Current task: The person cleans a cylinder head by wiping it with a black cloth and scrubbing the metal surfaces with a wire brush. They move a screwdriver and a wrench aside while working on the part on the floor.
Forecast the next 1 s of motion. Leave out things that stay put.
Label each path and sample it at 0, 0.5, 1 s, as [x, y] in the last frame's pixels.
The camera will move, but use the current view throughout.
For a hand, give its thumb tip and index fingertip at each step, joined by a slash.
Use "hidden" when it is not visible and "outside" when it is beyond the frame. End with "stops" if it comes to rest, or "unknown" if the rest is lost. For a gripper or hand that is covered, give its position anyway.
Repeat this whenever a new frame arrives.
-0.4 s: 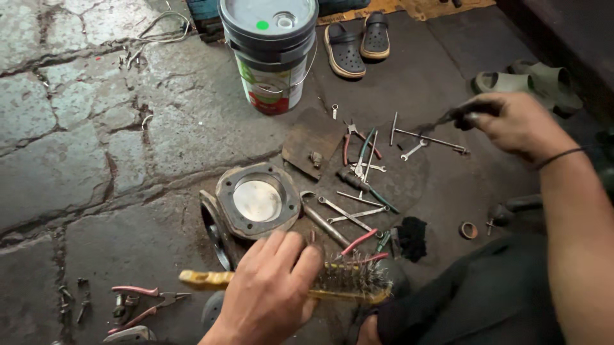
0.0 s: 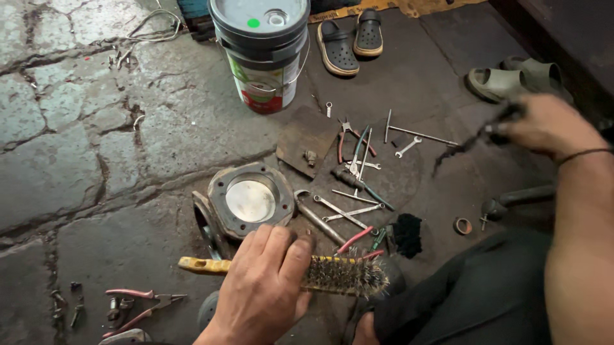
yellow wire brush: [293, 270] [308, 261] [265, 233]
thin black cloth strip: [459, 149] [420, 209] [420, 209]
black wiping cloth: [504, 121] [417, 118] [305, 256]
left hand: [305, 284]/[307, 239] [313, 272]/[294, 227] [251, 216]/[251, 184]
right hand: [496, 132]/[506, 117] [400, 137]/[396, 123] [301, 294]/[282, 246]

